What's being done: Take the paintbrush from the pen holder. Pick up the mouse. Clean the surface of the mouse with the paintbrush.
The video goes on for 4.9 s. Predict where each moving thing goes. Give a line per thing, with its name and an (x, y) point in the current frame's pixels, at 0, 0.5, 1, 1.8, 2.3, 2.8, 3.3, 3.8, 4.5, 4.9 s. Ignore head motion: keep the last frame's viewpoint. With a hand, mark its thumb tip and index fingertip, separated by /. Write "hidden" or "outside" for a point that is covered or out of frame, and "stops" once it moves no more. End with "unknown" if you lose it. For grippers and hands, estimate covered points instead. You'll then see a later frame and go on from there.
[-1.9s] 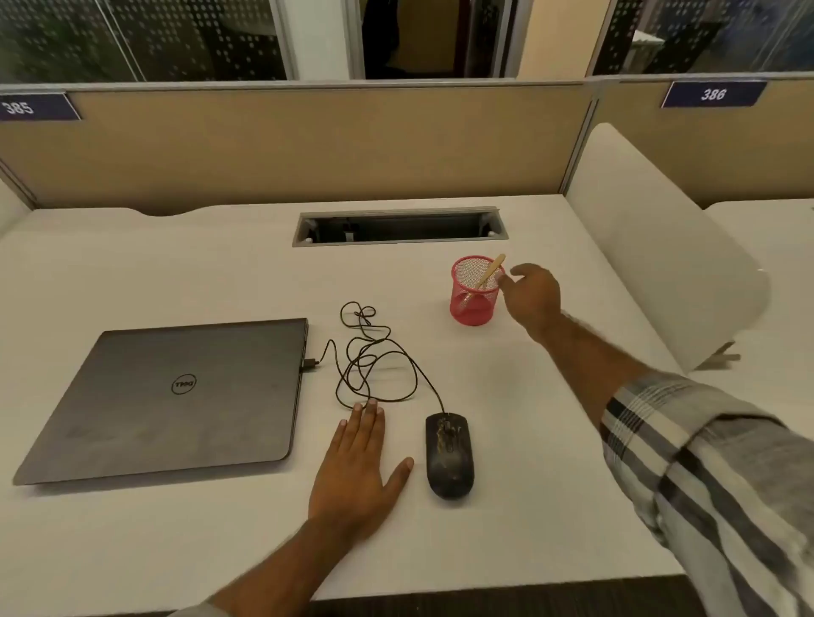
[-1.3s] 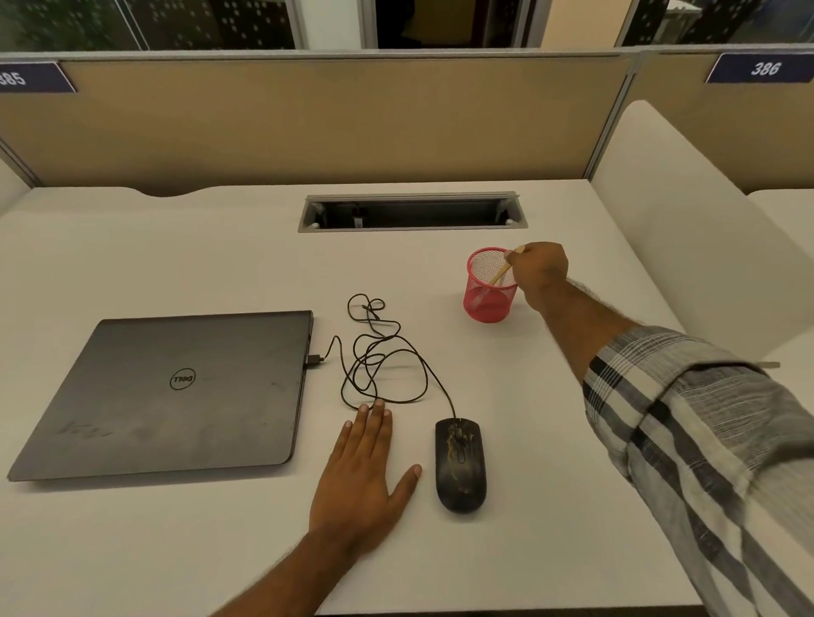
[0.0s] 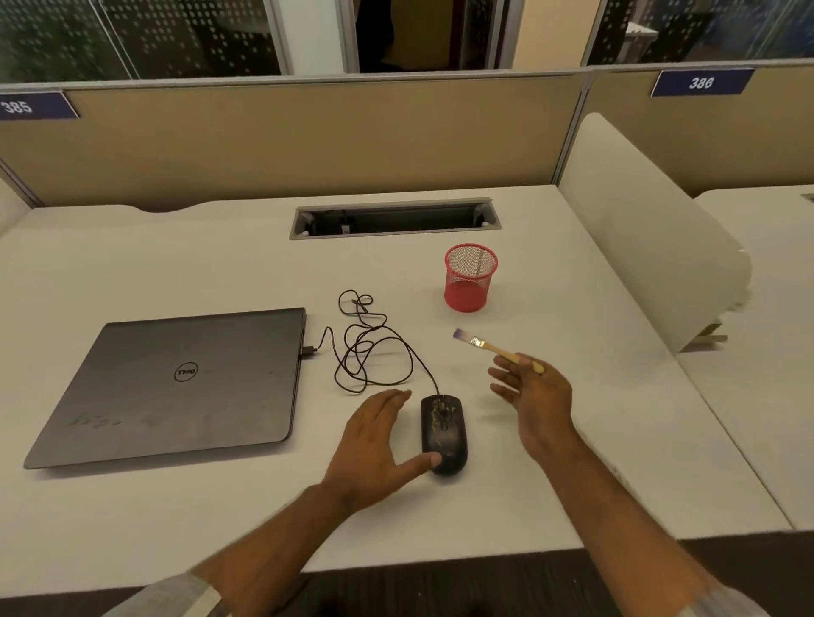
wooden paintbrush with purple bristles: (497, 351) (474, 386) (475, 382) (468, 449) (434, 525) (575, 591) outside outside outside outside
black wired mouse: (444, 434) (444, 434) (455, 437) (432, 518) (380, 609) outside outside outside outside outside
left hand: (438, 453)/(408, 388) (448, 478)/(423, 389) (464, 483)/(429, 395) (442, 584)/(416, 453) outside/(367, 514) outside/(419, 594) outside outside outside/(375, 612) outside/(369, 607)
right hand: (518, 361)/(510, 353) (497, 395)/(487, 390) (501, 388)/(489, 384) (495, 464)/(482, 457) (476, 553)/(457, 533) (636, 616)/(610, 585) outside outside outside/(504, 598) (499, 602)/(498, 556)

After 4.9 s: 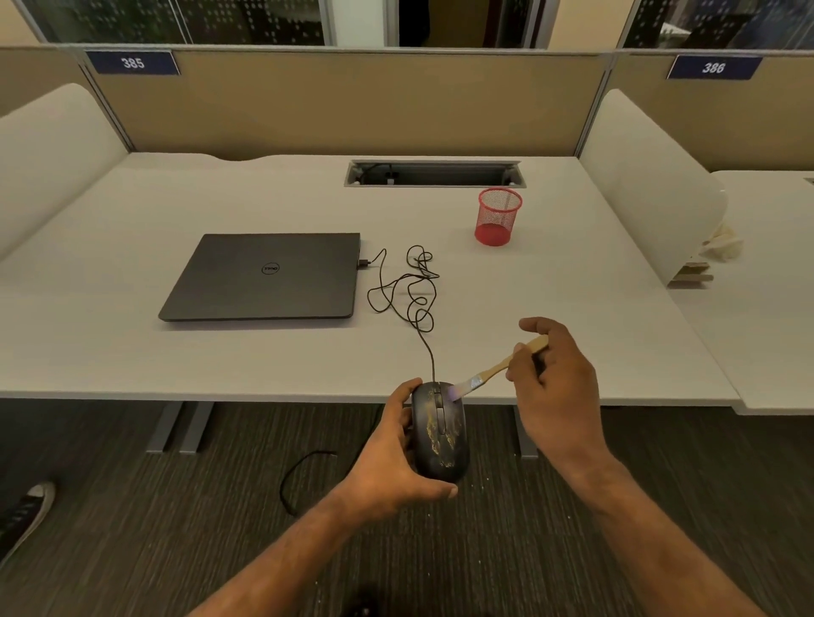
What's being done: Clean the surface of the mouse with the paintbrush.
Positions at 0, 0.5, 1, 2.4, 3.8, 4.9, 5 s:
wooden paintbrush with purple bristles: (497, 368) (499, 357) (505, 373) (516, 394) (526, 422) (527, 406) (527, 406)
left hand: (450, 495)/(423, 381) (450, 493)/(423, 379) (448, 489)/(421, 375) (451, 484)/(424, 372) (449, 485)/(418, 369) (457, 457)/(447, 394) (440, 409)/(450, 400)
right hand: (515, 345)/(516, 322) (522, 335)/(521, 318) (530, 350)/(529, 334) (537, 375)/(538, 352) (552, 405)/(547, 373) (562, 400)/(549, 393) (562, 401)/(550, 392)

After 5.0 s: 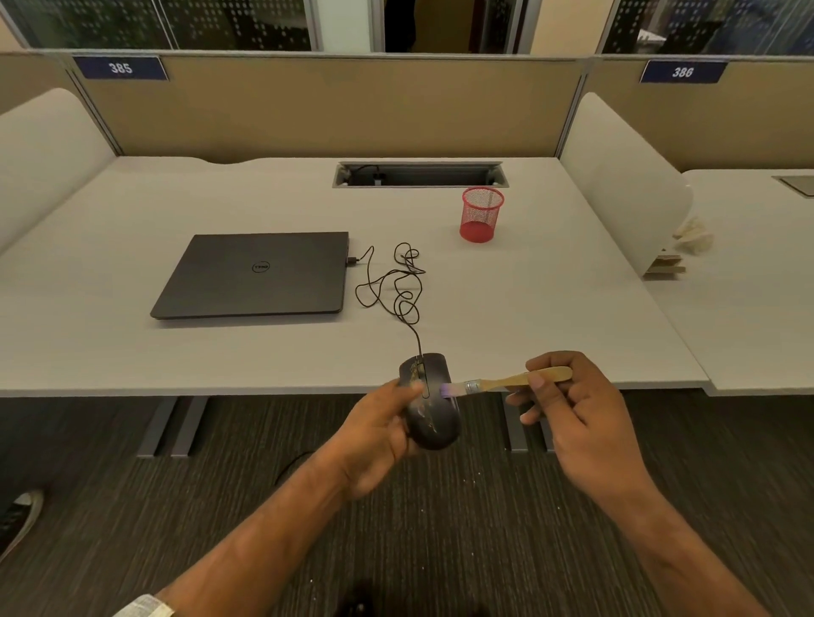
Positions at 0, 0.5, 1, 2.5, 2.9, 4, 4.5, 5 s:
wooden paintbrush with purple bristles: (505, 383) (500, 380) (495, 389) (474, 433) (481, 436) (501, 420) (514, 421) (491, 420)
left hand: (425, 390)/(436, 384) (400, 382)/(421, 384) (402, 373)/(422, 381) (403, 370)/(421, 379) (401, 370)/(417, 379) (402, 371)/(419, 381) (404, 372)/(421, 382) (408, 376)/(427, 387)
right hand: (536, 377)/(525, 368) (527, 378)/(516, 369) (521, 391)/(505, 382) (501, 433)/(481, 424) (509, 439)/(488, 428) (541, 427)/(515, 410) (557, 426)/(529, 409) (520, 418)/(496, 412)

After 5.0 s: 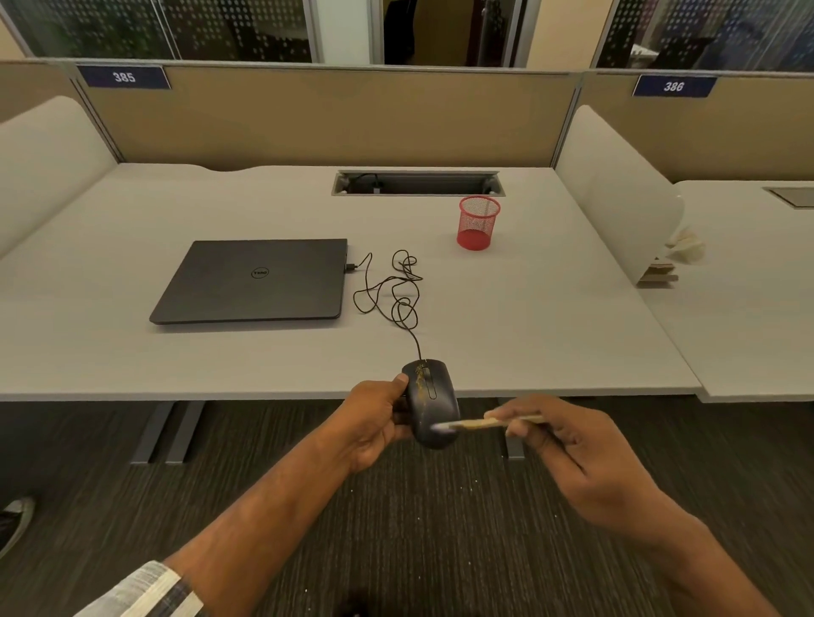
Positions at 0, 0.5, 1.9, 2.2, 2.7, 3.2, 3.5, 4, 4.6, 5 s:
wooden paintbrush with purple bristles: (486, 422) (475, 423) (494, 380) (479, 388) (480, 390) (475, 388) (476, 388) (504, 371) (461, 409) (451, 413)
black wired mouse: (431, 403) (432, 403) (444, 420) (444, 432) (456, 424) (452, 424) (452, 425) (444, 425) (446, 431) (444, 434)
left hand: (404, 380)/(424, 391) (406, 381)/(423, 391) (415, 395)/(437, 403) (415, 403)/(441, 414) (464, 462)/(451, 393) (471, 488)/(429, 379) (473, 483)/(430, 370) (462, 479)/(428, 375) (469, 482)/(437, 384) (469, 483)/(437, 385)
right hand: (514, 420)/(491, 414) (502, 425)/(476, 417) (525, 391)/(512, 377) (511, 397)/(499, 385) (511, 400)/(500, 388) (506, 397)/(496, 386) (507, 398)/(496, 387) (544, 369)/(530, 355) (461, 398)/(455, 368) (453, 403)/(447, 374)

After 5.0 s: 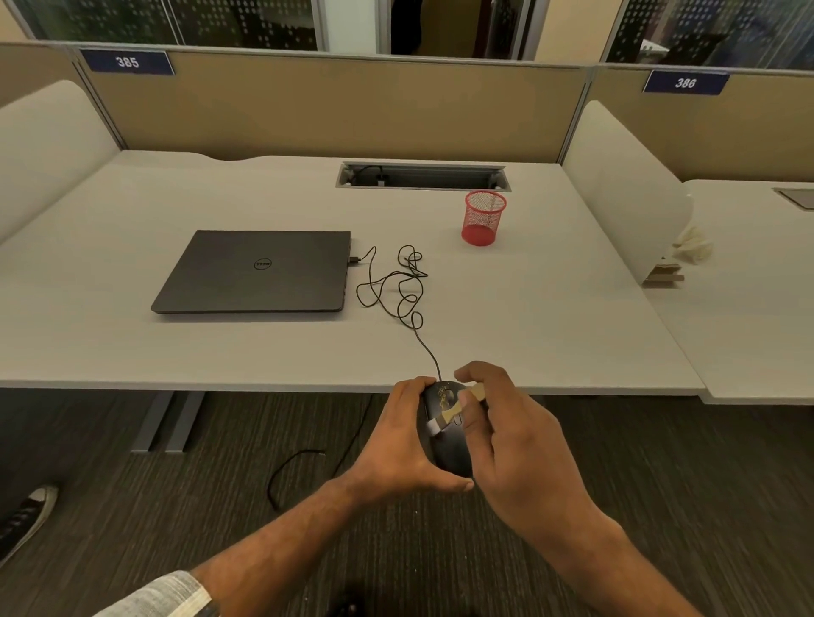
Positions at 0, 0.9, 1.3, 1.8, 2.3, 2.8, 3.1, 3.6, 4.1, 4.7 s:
wooden paintbrush with purple bristles: (455, 410) (442, 421) (444, 420) (451, 419) (447, 441) (449, 445) (497, 414) (487, 424) (499, 422) (516, 365)
black wired mouse: (446, 430) (442, 418) (441, 418) (445, 414) (447, 410) (445, 409) (444, 410) (443, 407) (443, 405) (446, 412)
left hand: (471, 480)/(440, 380) (470, 473)/(436, 371) (469, 472)/(436, 372) (469, 469)/(433, 367) (469, 466)/(434, 366) (464, 463)/(429, 367) (463, 464)/(428, 364) (464, 462)/(428, 363) (460, 457)/(426, 361) (461, 465)/(431, 364)
right hand: (458, 400)/(452, 371) (452, 432)/(446, 409) (452, 432)/(443, 420) (462, 430)/(452, 419) (460, 457)/(450, 446) (460, 461)/(451, 447) (512, 421)/(502, 410) (503, 418)/(490, 413) (523, 417)/(510, 409) (540, 355)/(532, 326)

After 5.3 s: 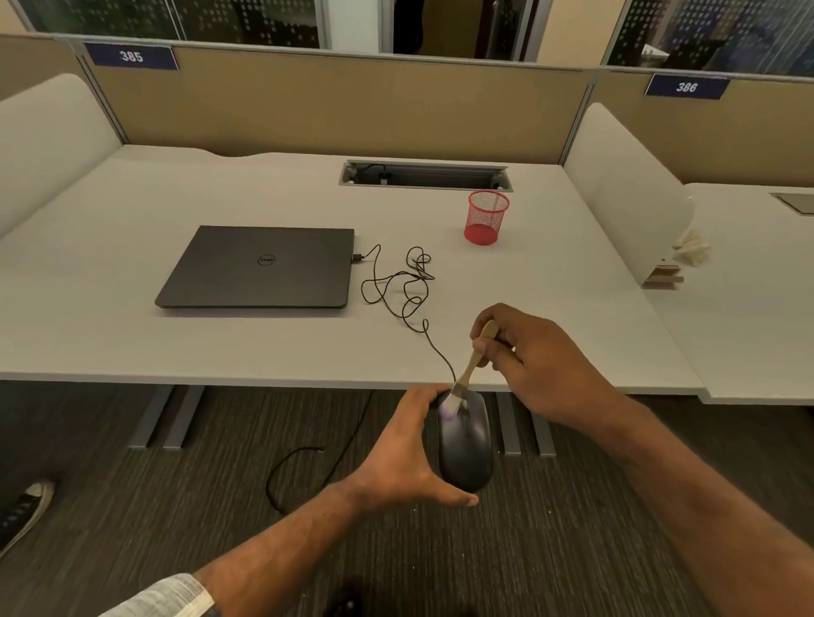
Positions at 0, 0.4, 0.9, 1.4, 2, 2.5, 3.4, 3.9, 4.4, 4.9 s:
wooden paintbrush with purple bristles: (471, 366) (478, 362) (485, 355) (504, 341) (519, 353) (526, 354) (505, 348) (502, 340) (494, 353) (477, 357)
black wired mouse: (466, 440) (468, 443) (467, 441) (465, 438) (460, 430) (458, 428) stops
left hand: (474, 492)/(453, 388) (476, 498)/(459, 390) (473, 494)/(457, 387) (470, 491)/(454, 383) (469, 485)/(445, 377) (468, 484)/(443, 376) (466, 476)/(443, 374) stops
right hand: (476, 338)/(473, 340) (483, 332)/(480, 336) (492, 326)/(489, 328) (516, 314)/(512, 316) (538, 324)/(530, 329) (548, 327)/(540, 332) (518, 326)/(513, 326) (520, 312)/(515, 309) (511, 321)/(506, 316) (480, 330)/(475, 311)

